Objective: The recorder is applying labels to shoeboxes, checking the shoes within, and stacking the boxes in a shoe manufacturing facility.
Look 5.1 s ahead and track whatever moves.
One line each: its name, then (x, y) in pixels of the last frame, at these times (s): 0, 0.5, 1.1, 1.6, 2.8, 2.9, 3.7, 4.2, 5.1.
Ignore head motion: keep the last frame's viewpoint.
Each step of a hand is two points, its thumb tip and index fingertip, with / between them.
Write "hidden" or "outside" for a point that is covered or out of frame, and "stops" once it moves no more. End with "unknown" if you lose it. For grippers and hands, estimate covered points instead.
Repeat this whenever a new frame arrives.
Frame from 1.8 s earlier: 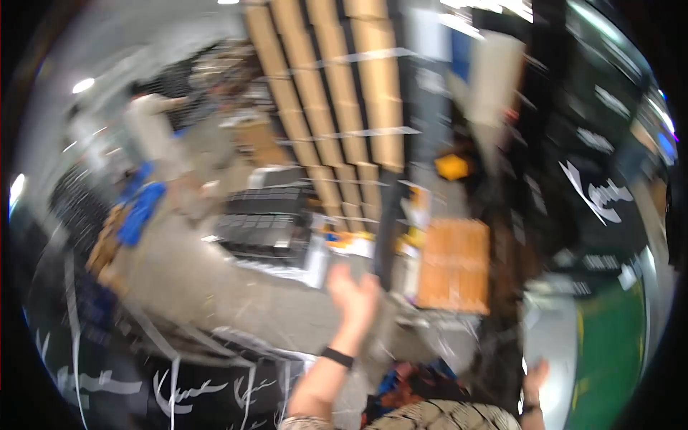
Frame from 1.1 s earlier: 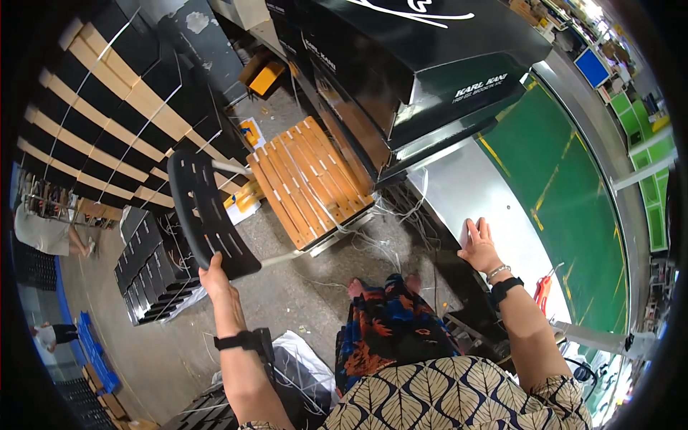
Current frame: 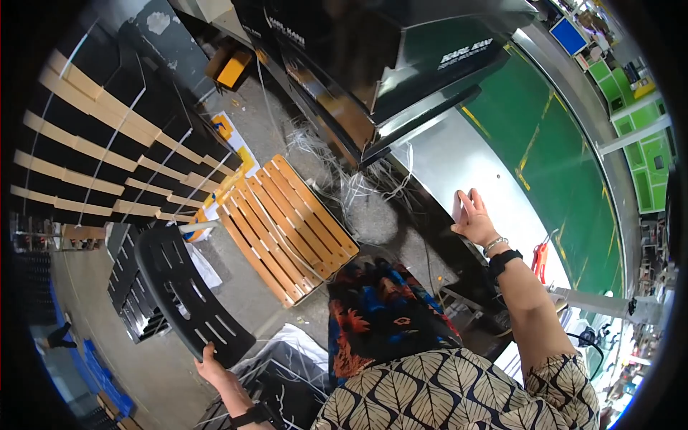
white plastic packing straps: (279, 236) (279, 236) (279, 236) (279, 236) (288, 215) (285, 204) hidden hidden hidden
left hand: (209, 345)/(202, 340) (201, 337)/(196, 333) (208, 339)/(199, 341) (303, 343)/(302, 343) (316, 242)/(311, 242) (314, 232)/(310, 232) (289, 252)/(280, 245) (337, 274)/(330, 271) (359, 290)/(350, 285)
right hand: (454, 230)/(459, 192) (453, 231)/(453, 204) (455, 232)/(455, 207) (463, 213)/(467, 199) (467, 246)/(469, 245) (463, 244)/(465, 242) (461, 226)/(468, 210) (456, 220)/(463, 205) (453, 242)/(450, 220)

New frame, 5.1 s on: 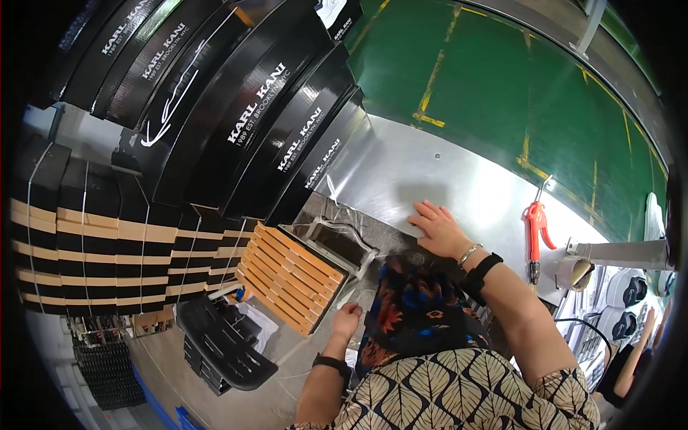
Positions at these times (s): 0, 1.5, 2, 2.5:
black Karl Kani shoebox: (226, 102) (226, 102) (439, 36) (467, 66)
right hand: (421, 240)/(411, 219) (411, 206)/(408, 200) (440, 202)/(436, 193) (457, 215)/(464, 215)

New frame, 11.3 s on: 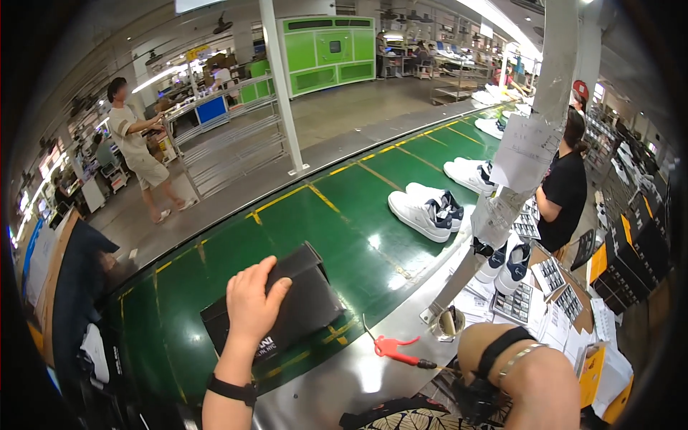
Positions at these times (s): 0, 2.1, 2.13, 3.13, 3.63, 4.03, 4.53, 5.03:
black Karl Kani shoebox: (282, 306) (308, 281) (308, 282) (297, 324) (294, 320) (289, 318) (287, 320) (281, 327)
black and white barcode label: hidden hidden hidden (336, 300) (340, 310) (336, 311) (335, 316) (318, 323)
left hand: (285, 284)/(270, 263) (272, 278)/(264, 258) (273, 277)/(265, 258) (325, 305)/(313, 302) (327, 318)/(315, 320) (324, 319)/(312, 322) (321, 319)/(310, 317) (289, 300)/(286, 287)

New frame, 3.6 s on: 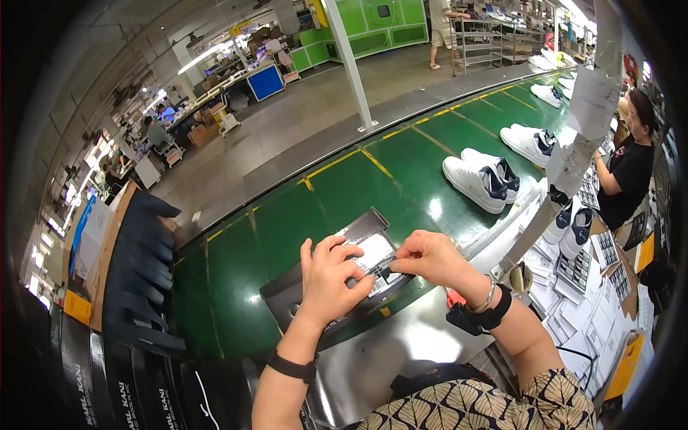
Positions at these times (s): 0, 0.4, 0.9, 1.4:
black Karl Kani shoebox: (335, 279) (331, 277) (329, 279) (322, 286)
black and white barcode label: (383, 272) (379, 273) (377, 278) (360, 284)
left hand: (369, 280)/(357, 281) (366, 281)/(354, 283) (363, 280)/(352, 277) (332, 259)/(330, 245)
right hand: (395, 267)/(402, 261) (393, 268)/(399, 261) (389, 271)/(393, 238) (361, 276)/(376, 242)

